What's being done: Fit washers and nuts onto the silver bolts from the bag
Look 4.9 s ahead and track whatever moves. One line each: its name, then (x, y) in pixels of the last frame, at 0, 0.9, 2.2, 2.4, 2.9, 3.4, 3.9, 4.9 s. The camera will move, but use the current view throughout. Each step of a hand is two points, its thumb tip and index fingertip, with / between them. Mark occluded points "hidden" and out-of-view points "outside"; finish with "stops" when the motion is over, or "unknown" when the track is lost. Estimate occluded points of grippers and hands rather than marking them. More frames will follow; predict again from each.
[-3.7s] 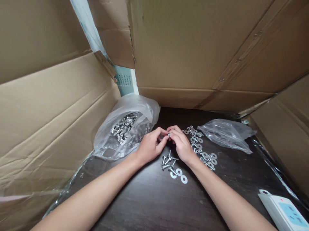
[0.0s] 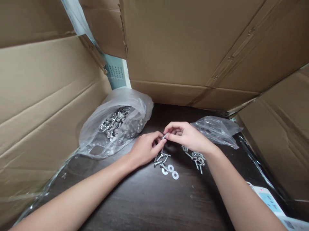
silver bolt: (163, 138) (161, 136) (161, 133) (160, 133) (160, 132) (160, 132) (160, 132) (158, 129)
small silver lock washer: hidden (179, 130) (163, 131) (162, 131) (162, 131) (161, 130) (161, 131) hidden
left hand: (166, 141)/(165, 142) (161, 137)/(154, 145) (161, 135)/(160, 142) (161, 134)/(160, 142) (161, 134)/(160, 141) (160, 132)/(159, 141) (160, 134)/(158, 142) (158, 131)/(155, 140)
right hand: (165, 136)/(164, 136) (182, 132)/(179, 130) (164, 132)/(162, 131) (164, 132)/(162, 131) (165, 133)/(160, 132) (164, 130)/(158, 130) (167, 130)/(160, 130) (173, 125)/(168, 117)

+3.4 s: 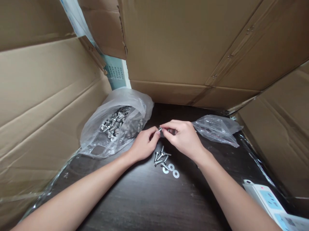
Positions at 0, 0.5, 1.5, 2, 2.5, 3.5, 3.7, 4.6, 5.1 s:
small silver nut: hidden hidden hidden (169, 131) (161, 129) (157, 130) (156, 130) (159, 132) (159, 131)
left hand: (160, 131)/(159, 140) (160, 133)/(159, 142) (158, 130)/(155, 139) (159, 132)/(156, 140) (159, 132)/(157, 139) (154, 128)/(150, 139) (153, 128)/(149, 137) (160, 133)/(156, 141) (158, 130)/(153, 140)
right hand: (165, 129)/(158, 129) (167, 129)/(160, 129) (173, 124)/(167, 116) (171, 132)/(168, 132) (162, 129)/(158, 128) (157, 131)/(155, 129) (157, 131)/(154, 128) (159, 127)/(160, 132) (169, 124)/(164, 136)

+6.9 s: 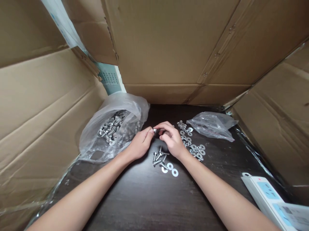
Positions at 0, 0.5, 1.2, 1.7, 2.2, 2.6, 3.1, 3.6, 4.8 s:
right hand: (161, 136)/(154, 131) (162, 135)/(154, 131) (159, 135)/(155, 140) (160, 134)/(156, 136) (162, 127)/(161, 130) (162, 126)/(162, 129) (163, 133)/(157, 129) (162, 132)/(154, 128) (161, 132)/(155, 130)

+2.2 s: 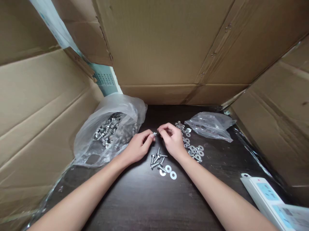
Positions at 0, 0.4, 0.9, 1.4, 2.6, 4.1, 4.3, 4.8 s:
left hand: (154, 135)/(154, 143) (154, 134)/(152, 143) (152, 132)/(148, 142) stops
right hand: (159, 129)/(159, 132) (159, 128)/(159, 131) (161, 135)/(154, 131) (159, 134)/(152, 130) (158, 134)/(152, 132) (156, 134)/(156, 137) (155, 135)/(153, 136) (155, 134)/(153, 136)

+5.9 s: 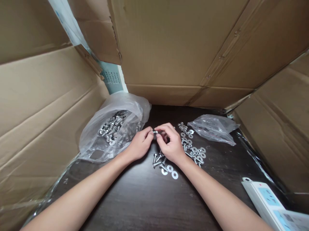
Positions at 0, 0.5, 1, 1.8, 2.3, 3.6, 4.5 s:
right hand: (158, 134)/(155, 131) (159, 135)/(156, 131) (158, 134)/(155, 132) (159, 132)/(158, 135) (162, 128)/(160, 137) (159, 129)/(159, 140) (159, 129)/(159, 140)

